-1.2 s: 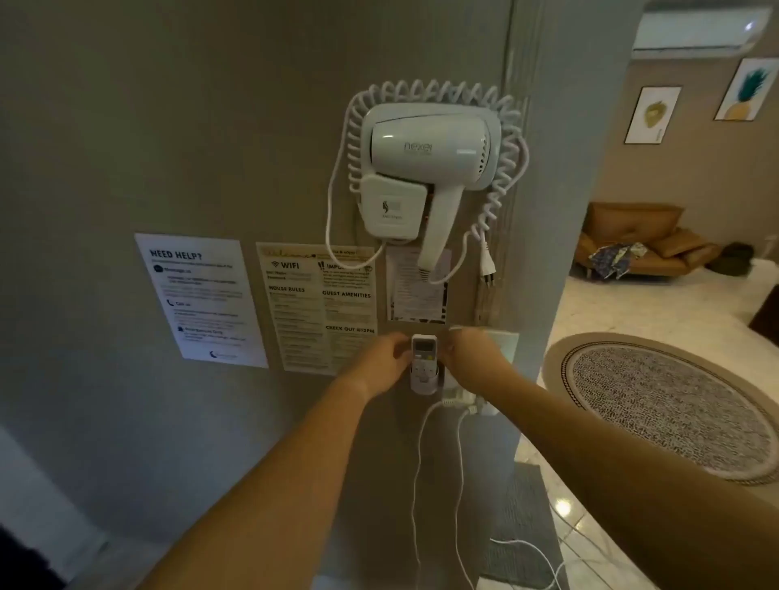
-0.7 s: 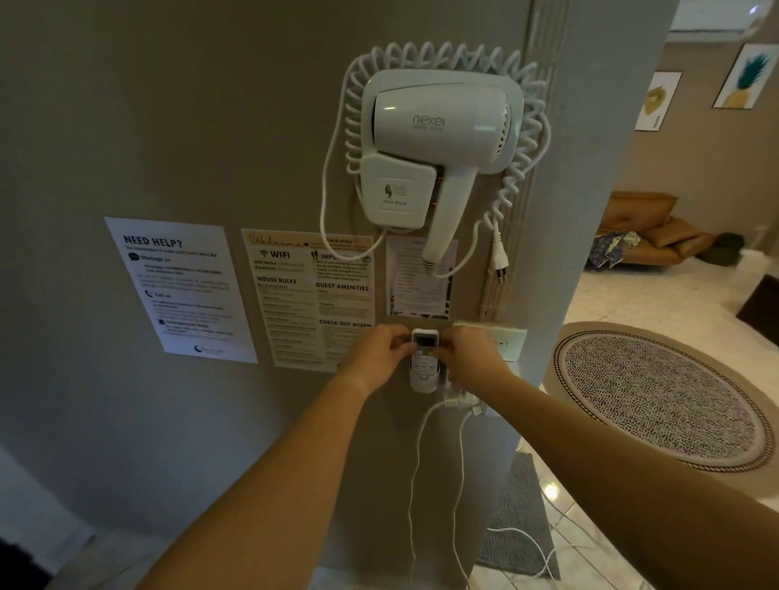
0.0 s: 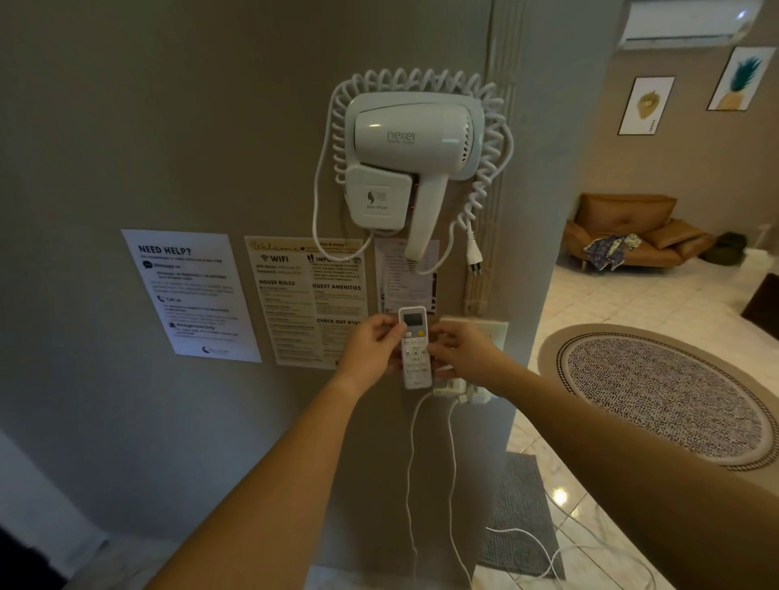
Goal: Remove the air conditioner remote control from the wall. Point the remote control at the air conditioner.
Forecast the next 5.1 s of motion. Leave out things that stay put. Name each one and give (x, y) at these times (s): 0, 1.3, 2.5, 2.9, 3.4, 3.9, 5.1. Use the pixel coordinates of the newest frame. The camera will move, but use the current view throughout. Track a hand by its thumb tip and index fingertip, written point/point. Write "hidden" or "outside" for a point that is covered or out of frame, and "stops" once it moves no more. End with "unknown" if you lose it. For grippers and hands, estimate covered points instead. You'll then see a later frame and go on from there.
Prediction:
white air conditioner remote control: (415, 348) outside outside outside outside outside outside
left hand: (403, 326)/(404, 329) outside outside outside outside outside outside
right hand: (430, 348)/(425, 339) outside outside outside outside outside outside

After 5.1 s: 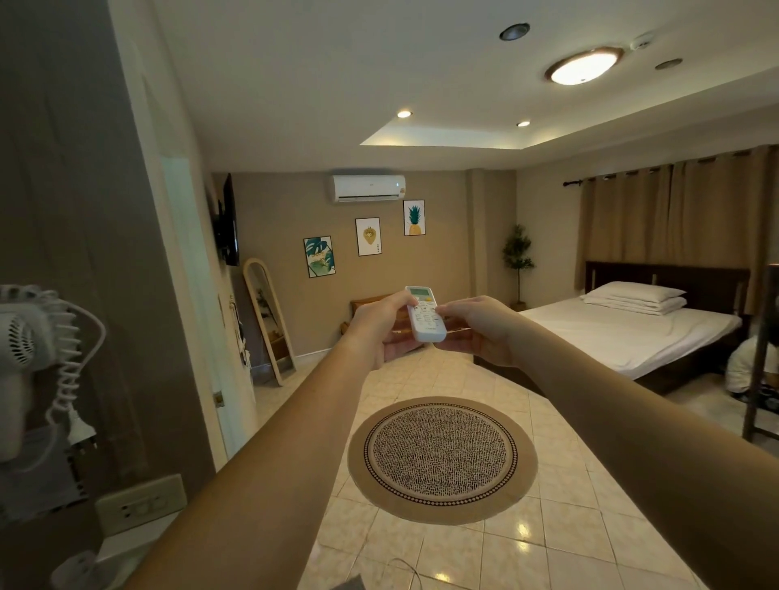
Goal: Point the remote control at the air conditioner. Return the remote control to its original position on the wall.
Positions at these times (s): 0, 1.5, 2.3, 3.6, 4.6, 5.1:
white air conditioner remote control: (424, 314) (437, 316) (436, 323) (159, 445) (56, 526) (59, 557)
left hand: (419, 304)/(420, 310) (429, 310)/(426, 299) (429, 319)/(425, 307) (144, 447)/(142, 421) (42, 536)/(42, 512) (46, 565)/(48, 543)
right hand: (434, 311)/(427, 318) (450, 318)/(443, 307) (451, 326)/(444, 316) (177, 437)/(176, 420) (67, 522)/(71, 506) (73, 546)/(73, 539)

